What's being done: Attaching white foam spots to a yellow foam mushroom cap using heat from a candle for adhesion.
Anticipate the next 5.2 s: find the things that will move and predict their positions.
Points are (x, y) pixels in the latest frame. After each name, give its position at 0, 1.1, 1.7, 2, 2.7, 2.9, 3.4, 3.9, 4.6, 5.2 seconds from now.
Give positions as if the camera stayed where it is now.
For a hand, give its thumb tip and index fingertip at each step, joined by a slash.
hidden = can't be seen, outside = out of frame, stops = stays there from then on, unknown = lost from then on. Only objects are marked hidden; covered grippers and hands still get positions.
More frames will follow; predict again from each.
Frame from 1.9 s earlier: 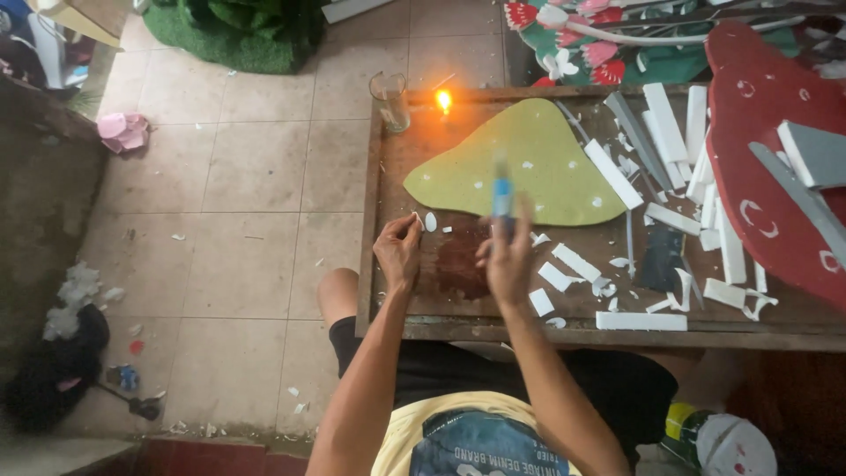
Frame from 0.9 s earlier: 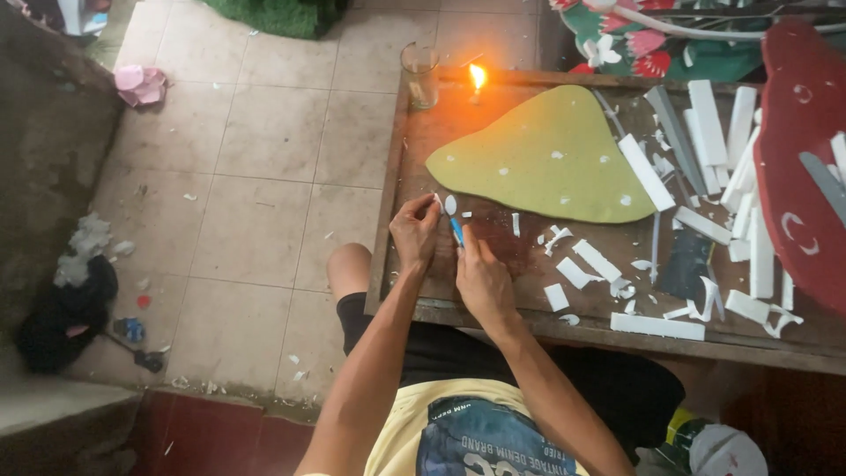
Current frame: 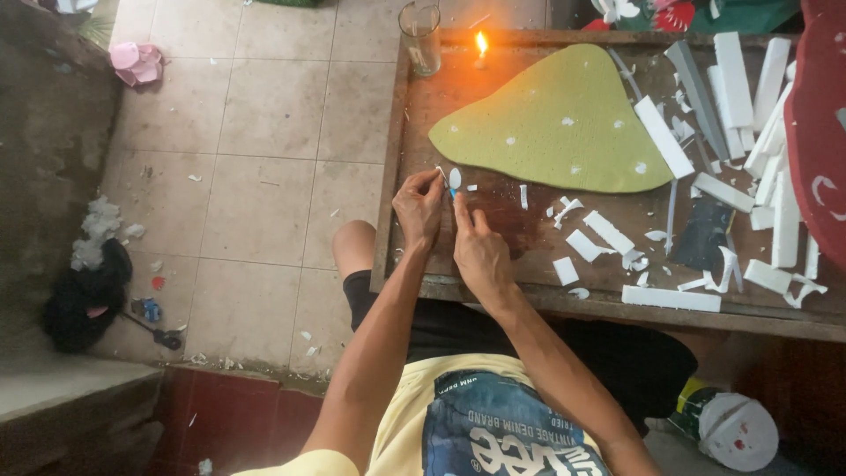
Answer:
blue craft knife: (453, 193) (458, 190) (469, 189) (465, 185) (483, 186) (476, 188) (469, 198) (464, 199) (538, 231) (612, 229)
left hand: (442, 177)/(438, 171) (444, 178)/(440, 171) (447, 177)/(443, 170) (447, 178)/(444, 171) (442, 187)/(449, 182) (443, 183)/(445, 184) (438, 181)/(433, 184) (446, 182)/(435, 185) (447, 188)/(444, 187) (441, 176)/(438, 167)
right hand: (464, 230)/(457, 197) (464, 222)/(456, 190) (466, 223)/(458, 189) (465, 219)/(457, 188) (474, 219)/(460, 193) (475, 218)/(460, 192) (478, 227)/(459, 199) (477, 228)/(459, 200) (524, 244)/(517, 217) (504, 191)/(508, 186)

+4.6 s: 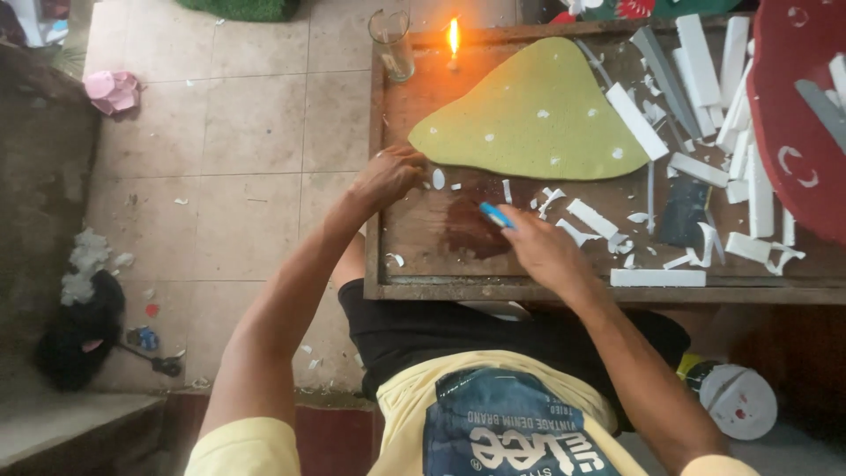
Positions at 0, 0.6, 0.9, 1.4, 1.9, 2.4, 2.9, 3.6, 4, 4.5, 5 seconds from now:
blue craft knife: (497, 216) (588, 213) stops
white oval foam spot: (438, 178) (438, 178) (439, 167) (443, 132) stops
white oval foam spot: hidden (419, 169) (406, 178) (409, 176) (457, 180) (489, 129) (480, 135) (480, 135) (480, 135) (474, 141) (492, 140)
white oval foam spot: hidden hidden hidden hidden hidden (445, 177) (472, 177) (502, 98) stops
left hand: (426, 185)/(423, 184) (419, 173)/(416, 165) (410, 181)/(403, 170) (421, 178)/(408, 171) (470, 192)/(456, 175) (456, 186)/(447, 173) (478, 186)/(474, 168) (455, 160)/(437, 124) (453, 161)/(438, 131) (439, 148)/(434, 139) (442, 155)/(428, 129)
right hand: (505, 233)/(496, 207) (482, 183)/(486, 177) (432, 179)/(446, 172) (447, 133)/(446, 128) (464, 176)/(462, 167) (502, 119)/(499, 111) (476, 174)/(479, 168) (526, 99)/(524, 94) (558, 136)/(558, 126) (471, 152)/(477, 136) (523, 161)/(532, 140)

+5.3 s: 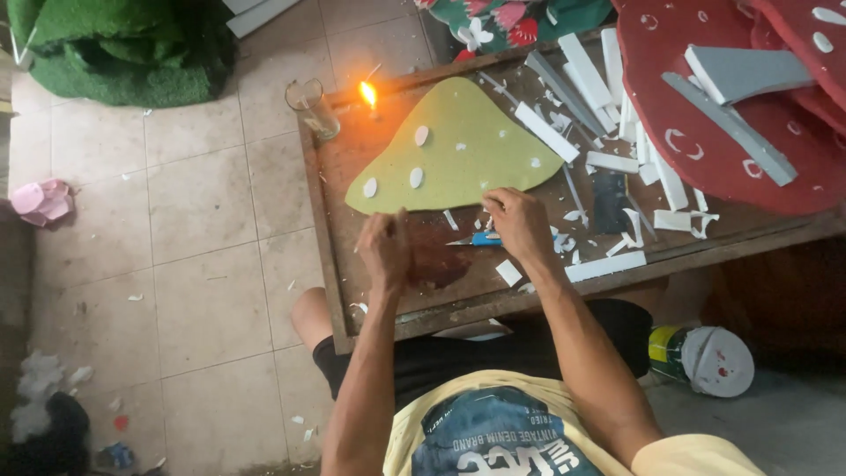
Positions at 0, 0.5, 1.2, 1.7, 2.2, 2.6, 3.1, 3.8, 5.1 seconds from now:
left hand: (403, 210)/(399, 226) (403, 216)/(401, 236) (413, 220)/(407, 237) (403, 221)/(404, 238) (400, 222)/(395, 209) (400, 225)/(401, 216) (408, 216)/(405, 224) (403, 216)/(395, 210) (398, 217)/(394, 207)
right hand: (481, 202)/(482, 197) (457, 199)/(463, 184) (463, 208)/(469, 190) (461, 207)/(467, 192) (460, 207)/(466, 192) (462, 206)/(469, 190) (476, 193)/(476, 180) (494, 181)/(494, 167) (488, 203)/(482, 196)

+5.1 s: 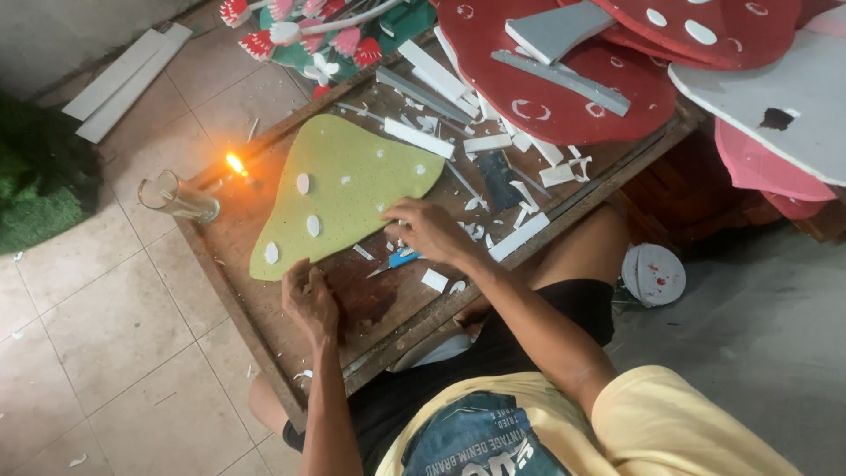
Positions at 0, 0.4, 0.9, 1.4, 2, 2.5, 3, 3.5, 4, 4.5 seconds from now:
long white foam strip: (419, 139) (419, 139) (419, 139) (419, 139) (419, 139) (419, 139) (426, 135) (417, 139) (369, 250) (340, 243)
left hand: (314, 269)/(307, 260) (316, 272)/(314, 268) (315, 270)/(316, 267) (321, 270)/(322, 267) (321, 265)/(323, 265) (322, 272)/(323, 268) (320, 269)/(320, 268) (323, 270)/(324, 269) (305, 276)/(327, 267) (317, 266)/(318, 264)
right hand: (388, 227)/(381, 221) (409, 171)/(407, 161) (303, 187)/(308, 164) (313, 184)/(315, 174) (380, 128)/(386, 136) (460, 93)/(466, 94) (450, 161)/(455, 145) (438, 169)/(442, 164) (398, 227)/(391, 223) (396, 231)/(392, 217)

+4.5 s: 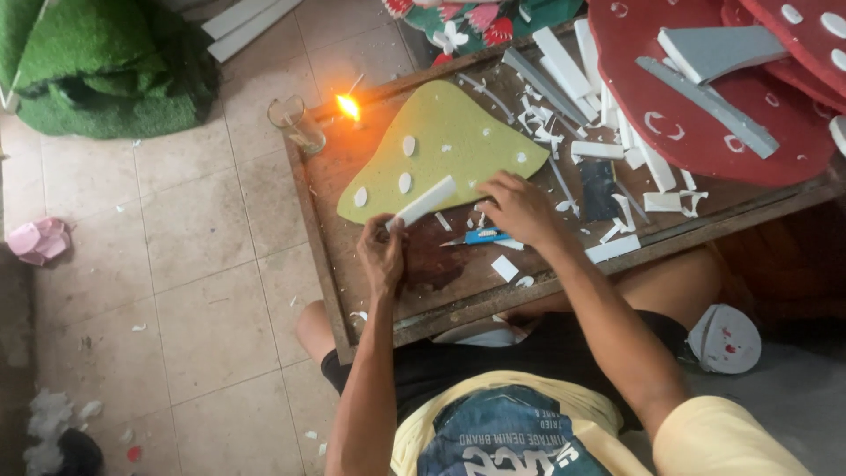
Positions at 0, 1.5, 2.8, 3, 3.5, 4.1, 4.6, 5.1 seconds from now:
blue craft knife: (485, 237) (458, 194) (505, 185) (525, 192) (475, 222) (396, 248) (393, 249) (423, 280)
long white foam strip: (423, 204) (359, 223) (380, 223) (405, 221) (362, 254) (347, 256) (325, 265) (334, 295)
left hand: (398, 217)/(397, 217) (360, 249)/(354, 234) (374, 239)/(371, 236) (404, 235)/(397, 222) (364, 252)/(363, 250) (372, 262)/(363, 245) (376, 258)/(370, 248) (374, 261)/(361, 239)
right hand: (480, 206)/(479, 193) (422, 216)/(431, 212) (481, 187)/(489, 188) (503, 194)/(498, 194) (447, 235)/(463, 227) (397, 271)/(393, 243) (400, 272)/(395, 248) (423, 303)/(421, 277)

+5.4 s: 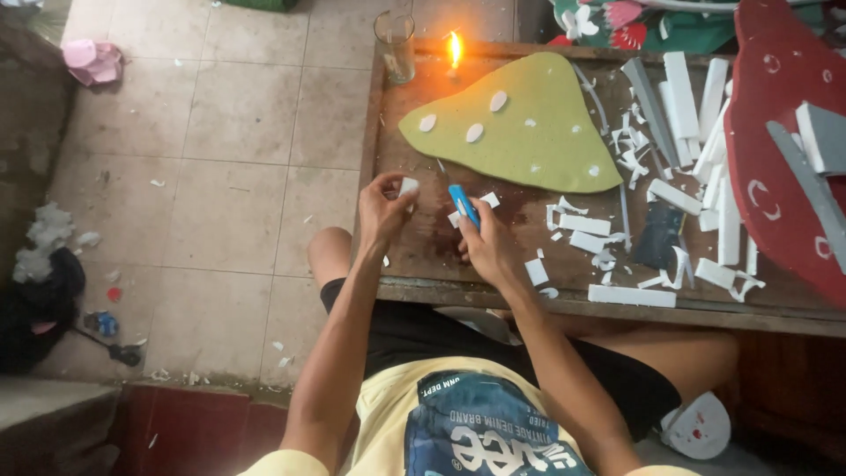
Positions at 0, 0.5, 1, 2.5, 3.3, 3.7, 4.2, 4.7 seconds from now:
blue craft knife: (464, 208) (457, 187) (441, 181) (437, 188) (438, 198) (444, 196) (441, 197) (457, 209)
left hand: (415, 195)/(406, 180) (420, 190)/(413, 181) (426, 188)/(419, 178) (424, 185)/(419, 177) (415, 182)/(410, 175) (421, 185)/(409, 174) (418, 185)/(408, 175) (407, 179)/(390, 163)
right hand: (461, 220)/(463, 204) (461, 201)/(457, 175) (454, 188)/(442, 174) (446, 204)/(446, 199) (443, 214)/(446, 198) (455, 215)/(450, 194) (450, 216)/(447, 202) (466, 223)/(464, 213)

